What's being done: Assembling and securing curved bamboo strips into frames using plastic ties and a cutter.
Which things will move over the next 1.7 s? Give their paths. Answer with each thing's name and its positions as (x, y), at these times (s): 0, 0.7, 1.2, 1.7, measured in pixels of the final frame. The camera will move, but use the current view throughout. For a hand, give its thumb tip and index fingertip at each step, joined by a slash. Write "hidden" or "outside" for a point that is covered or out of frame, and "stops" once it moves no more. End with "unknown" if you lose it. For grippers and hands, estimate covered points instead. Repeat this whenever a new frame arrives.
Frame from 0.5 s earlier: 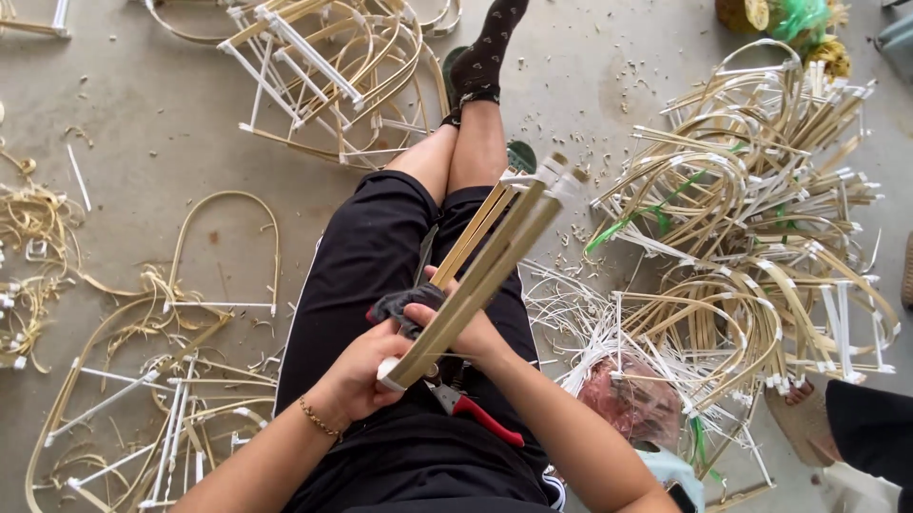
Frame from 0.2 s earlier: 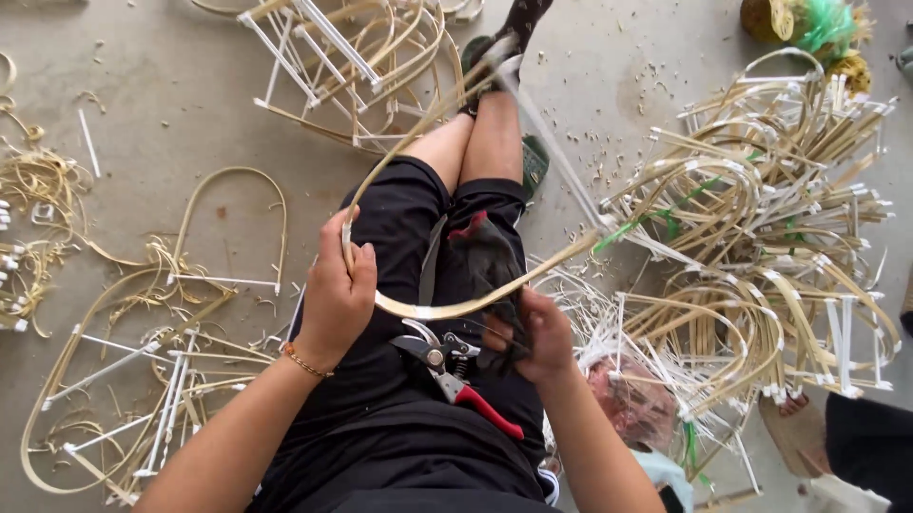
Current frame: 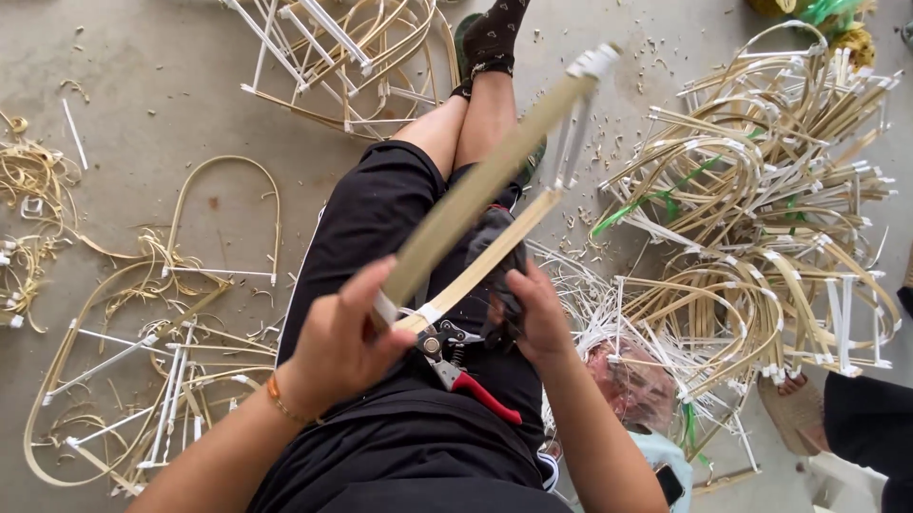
U-shaped bamboo frame with white crossbars: (485, 207) (502, 245) (506, 288) (501, 289)
dark gray cloth with red trim: (499, 278) (447, 267) (478, 258) (496, 257)
left hand: (402, 319)/(371, 253) (426, 321)/(449, 290) (428, 340)/(449, 311) (437, 348)/(460, 325)
right hand: (506, 274)/(497, 260) (460, 302)/(457, 297) (469, 252)/(487, 240) (478, 265)/(493, 241)

